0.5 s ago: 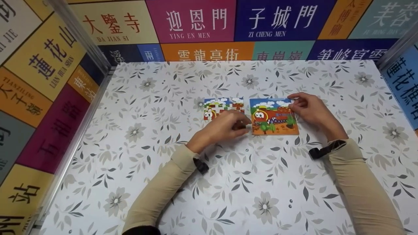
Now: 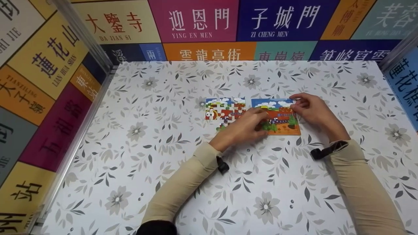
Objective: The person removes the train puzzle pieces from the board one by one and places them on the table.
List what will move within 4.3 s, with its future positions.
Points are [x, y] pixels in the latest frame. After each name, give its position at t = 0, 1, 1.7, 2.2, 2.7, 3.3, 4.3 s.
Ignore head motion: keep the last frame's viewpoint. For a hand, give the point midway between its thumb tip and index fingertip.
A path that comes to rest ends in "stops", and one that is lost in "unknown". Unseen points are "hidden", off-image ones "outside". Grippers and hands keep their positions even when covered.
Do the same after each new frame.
green and orange cactus puzzle piece: hidden hidden [265, 126] [263, 125] [260, 121] [232, 113] [213, 126]
left hand: [274, 123] [273, 120] [271, 119] [270, 123] [266, 115] [239, 107] [219, 122]

